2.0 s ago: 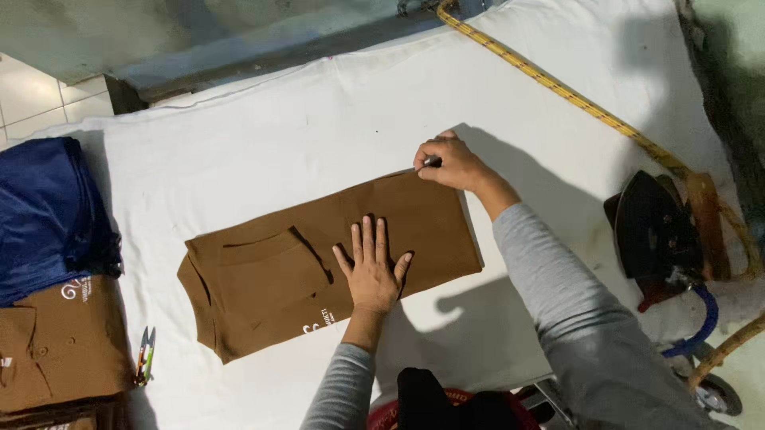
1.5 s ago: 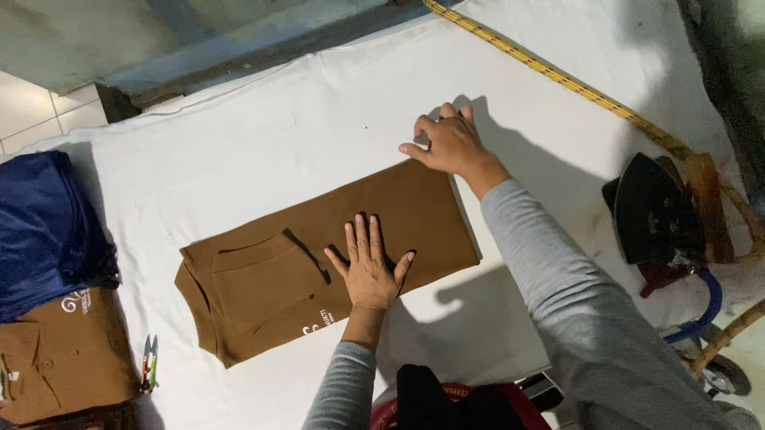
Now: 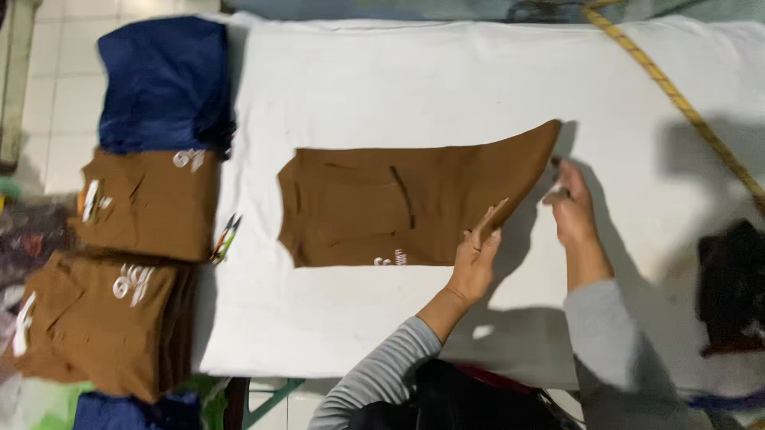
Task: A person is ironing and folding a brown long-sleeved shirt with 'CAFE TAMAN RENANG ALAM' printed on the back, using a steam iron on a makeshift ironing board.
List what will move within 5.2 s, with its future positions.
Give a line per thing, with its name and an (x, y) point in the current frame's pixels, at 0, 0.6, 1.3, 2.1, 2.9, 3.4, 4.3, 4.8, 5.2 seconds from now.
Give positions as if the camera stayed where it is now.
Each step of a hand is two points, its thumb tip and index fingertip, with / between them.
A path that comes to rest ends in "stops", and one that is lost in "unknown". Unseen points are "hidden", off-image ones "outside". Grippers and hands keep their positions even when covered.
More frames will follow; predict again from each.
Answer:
brown collared shirt: (406, 205) (337, 205) (334, 203) (357, 204) (475, 219) stops
black steam iron with wooden handle: (739, 281) (739, 281) (739, 281) (739, 281) (739, 281) (722, 275) (691, 264) (454, 229) (577, 248)
left hand: (502, 232)/(504, 209) (284, 252)/(306, 234) (308, 207)/(286, 183) (298, 226)/(279, 213) (426, 238)/(402, 217) (410, 267)/(402, 271) (400, 275)/(402, 275) stops
right hand: (548, 204)/(565, 169) (368, 170)/(367, 162) (373, 130)/(383, 106) (423, 221)/(433, 219) (616, 261)/(640, 250) unknown

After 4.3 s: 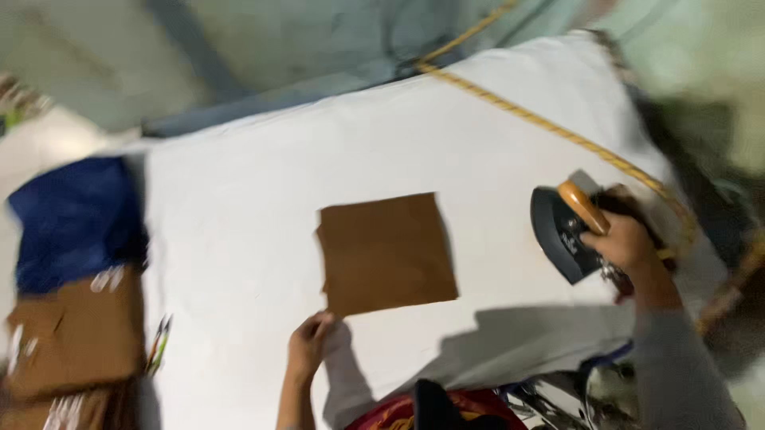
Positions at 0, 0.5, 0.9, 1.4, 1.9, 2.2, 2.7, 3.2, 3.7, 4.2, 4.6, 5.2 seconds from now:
brown collared shirt: (386, 253) (386, 253) (386, 253) (386, 253) (386, 253) (384, 259) (375, 264) (360, 262) (418, 249) (373, 254) stops
black steam iron with wooden handle: (571, 229) (371, 267) (478, 247) (530, 238) (530, 228) stops
left hand: (330, 326)/(334, 325) (334, 321)/(336, 328) (332, 320)/(333, 327) (338, 316)/(333, 320) (342, 317)/(336, 328) (342, 317)/(329, 315) (332, 324)/(294, 303) (271, 255)/(258, 186) (356, 206)/(359, 205) (308, 221)/(308, 215) (344, 247)/(330, 222) (339, 330)/(322, 329)
right hand: (580, 243)/(587, 226) (372, 274)/(367, 255) (488, 264)/(495, 257) (544, 219)/(546, 206) (537, 184)/(540, 168) (353, 228)/(344, 214) (342, 238)/(343, 221) (419, 286)/(427, 262) (401, 318)/(389, 301) (383, 247)/(382, 227) (381, 249)/(385, 222) (426, 259)/(434, 237)

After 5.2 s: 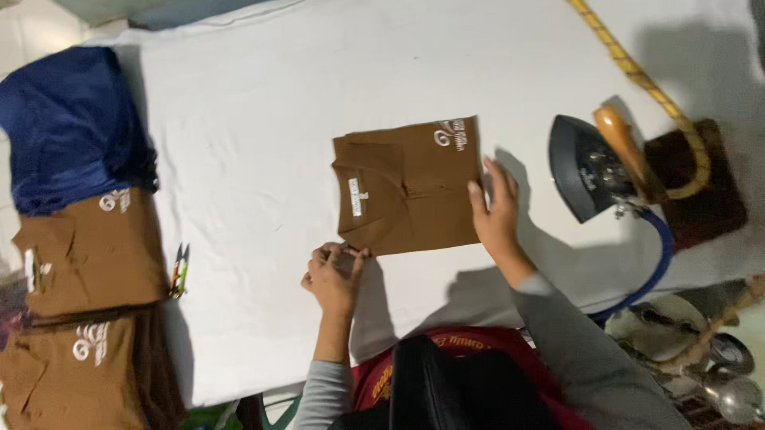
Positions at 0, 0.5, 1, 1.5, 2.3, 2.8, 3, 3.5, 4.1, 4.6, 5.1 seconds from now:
black steam iron with wooden handle: (595, 166) (595, 166) (595, 166) (595, 170) (372, 162) (424, 203) (474, 237) (656, 195) (717, 191) (727, 176) hidden
left hand: (367, 263)/(348, 261) (369, 256)/(351, 261) (368, 258)/(356, 257) (361, 256)/(350, 259) (350, 258)/(323, 247) (359, 241)/(339, 214) (362, 241)/(342, 213) unknown
right hand: (471, 193)/(484, 168) (488, 250)/(482, 243) (618, 183)/(639, 158) (602, 179)/(606, 179) (377, 161)/(373, 156) (451, 229)/(438, 211) (503, 264)/(488, 250) (660, 211)/(676, 211) (753, 172)/(754, 177) (646, 116)/(641, 113) (378, 157)/(376, 136)

